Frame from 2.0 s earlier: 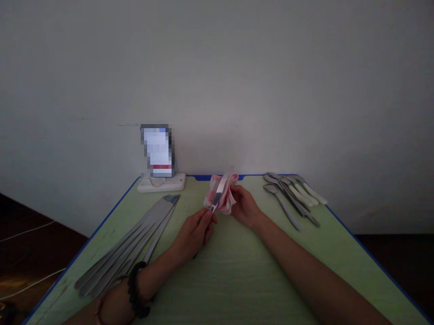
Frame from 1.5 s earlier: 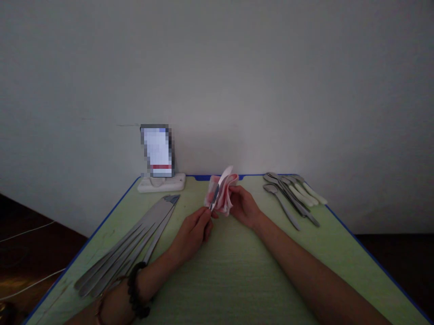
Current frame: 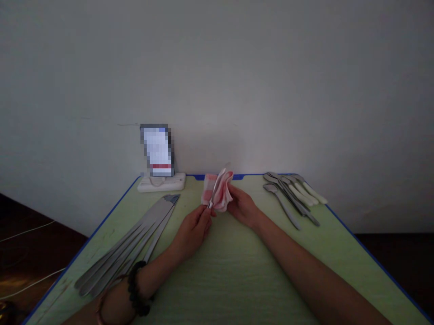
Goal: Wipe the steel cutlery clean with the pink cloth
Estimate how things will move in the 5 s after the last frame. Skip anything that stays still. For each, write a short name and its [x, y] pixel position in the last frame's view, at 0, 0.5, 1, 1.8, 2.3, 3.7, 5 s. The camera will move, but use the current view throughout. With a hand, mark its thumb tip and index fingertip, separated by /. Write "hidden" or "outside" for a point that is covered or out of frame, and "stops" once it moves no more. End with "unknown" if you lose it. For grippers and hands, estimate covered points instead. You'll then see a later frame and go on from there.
steel table knife: [214, 197] [215, 204] [224, 207] [225, 210] [220, 203] [220, 203] [218, 196]
pink and white cloth: [218, 191] [219, 192] [232, 186] [233, 187] [222, 194] [223, 194] [217, 195]
left hand: [213, 207]/[215, 217] [217, 213]/[219, 221] [222, 224]/[225, 222] [222, 225]/[222, 230] [216, 213]/[217, 226] [220, 220]/[216, 230] [217, 219]/[219, 219]
right hand: [226, 183]/[222, 189] [222, 187]/[220, 190] [235, 177]/[231, 174] [235, 176]/[229, 174] [223, 185]/[218, 192] [227, 191]/[217, 185] [216, 198]/[217, 188]

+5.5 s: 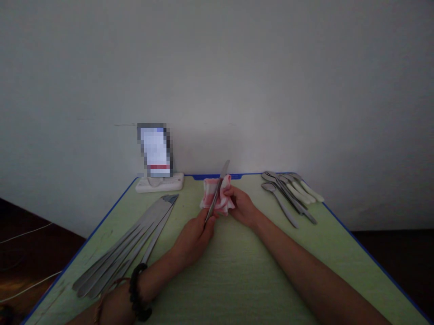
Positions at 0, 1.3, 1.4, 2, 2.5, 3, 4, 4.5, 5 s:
steel table knife: [216, 194] [217, 197] [216, 199] [224, 208] [217, 200] [218, 201] [222, 199] [223, 201] [223, 191]
pink and white cloth: [218, 195] [215, 199] [215, 201] [232, 190] [221, 194] [222, 192] [226, 189] [228, 190] [223, 194]
left hand: [214, 217]/[217, 219] [215, 216]/[215, 227] [216, 218]/[217, 226] [219, 227]/[216, 238] [216, 217]/[217, 230] [211, 208]/[221, 221] [212, 215]/[212, 211] [213, 216]/[213, 214] [217, 214]/[213, 216]
right hand: [224, 193]/[224, 191] [220, 187]/[212, 191] [218, 190]/[213, 193] [237, 175]/[233, 176] [224, 180]/[219, 195] [228, 176]/[220, 186] [232, 174]/[220, 181] [232, 174]/[221, 181] [226, 179]/[219, 186]

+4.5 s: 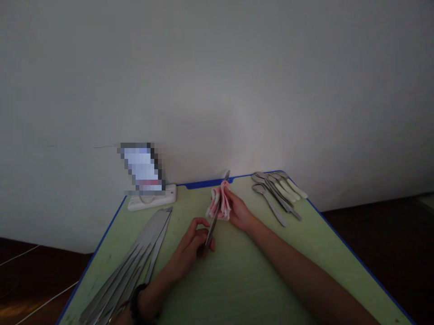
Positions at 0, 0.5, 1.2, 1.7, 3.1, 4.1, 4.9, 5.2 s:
steel table knife: [216, 214] [215, 204] stops
pink and white cloth: [220, 201] [216, 206] stops
left hand: [208, 231]/[208, 228] [211, 229]/[208, 230] [212, 232]/[207, 236] stops
right hand: [223, 185]/[213, 193] [217, 191]/[211, 199] [217, 195]/[210, 199] [215, 197]/[210, 203] stops

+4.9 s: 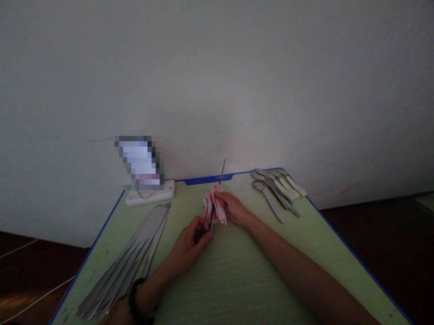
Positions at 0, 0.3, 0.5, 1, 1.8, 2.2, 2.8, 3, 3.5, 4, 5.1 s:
pink and white cloth: [215, 205] [215, 205] [215, 205] [215, 205] [215, 205] [215, 205] [215, 205] [214, 205] [215, 205] [214, 204] [210, 215]
left hand: [211, 233]/[207, 233] [211, 233]/[207, 232] [211, 233]/[207, 232] [211, 233]/[207, 233] [211, 233]/[207, 233] [212, 233]/[208, 233] [211, 233]/[207, 234] [212, 233]/[207, 234] [211, 233]/[207, 234] [212, 233]/[207, 234] [216, 243]/[210, 250]
right hand: [213, 193]/[210, 200] [214, 193]/[211, 200] [214, 193]/[210, 200] [213, 193]/[211, 200] [213, 192]/[212, 200] [213, 193]/[210, 199] [213, 193]/[211, 200] [213, 193]/[211, 200] [213, 193]/[210, 200] [213, 192]/[209, 200] [208, 203]/[212, 213]

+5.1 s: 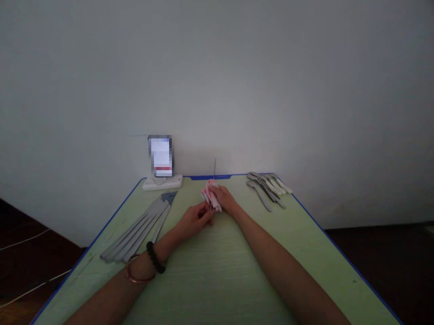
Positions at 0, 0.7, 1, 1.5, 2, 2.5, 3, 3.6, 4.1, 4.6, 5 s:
steel table knife: [213, 188] [212, 189] [215, 191] [212, 192] [212, 192] [216, 189] [222, 189] [223, 192] [219, 190] stops
pink and white cloth: [211, 196] [211, 196] [213, 195] [210, 196] [210, 195] [214, 192] [220, 191] [221, 193] [217, 197] [214, 196] [213, 196]
left hand: [214, 212]/[209, 218] [213, 213]/[210, 218] [212, 216]/[209, 217] [214, 216]/[209, 216] [214, 215]/[210, 214] [212, 218]/[212, 207] [214, 218]/[214, 212] [218, 225]/[210, 215] [218, 223]/[209, 217] [216, 219]/[210, 216] [213, 217]/[208, 215]
right hand: [210, 186]/[212, 195] [209, 187]/[211, 195] [212, 184]/[212, 192] [209, 186]/[211, 195] [209, 185]/[211, 194] [215, 180]/[212, 187] [224, 176]/[221, 184] [225, 180]/[221, 186] [215, 184]/[213, 193] [212, 182]/[211, 192] [213, 181]/[210, 191]

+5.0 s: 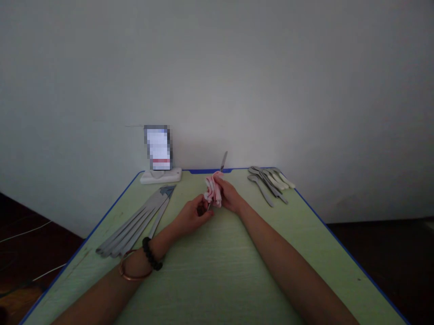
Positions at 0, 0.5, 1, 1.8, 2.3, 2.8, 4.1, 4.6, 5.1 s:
left hand: [212, 211]/[208, 209] [213, 205]/[205, 204] [210, 199]/[201, 201] [204, 193]/[197, 196] [204, 194]/[198, 195] [206, 199]/[200, 195] [204, 202]/[200, 194] [204, 202]/[200, 199] [203, 201]/[200, 202]
right hand: [213, 174]/[209, 185] [218, 178]/[208, 183] [214, 183]/[206, 183] [206, 188]/[205, 187] [205, 187]/[204, 186] stops

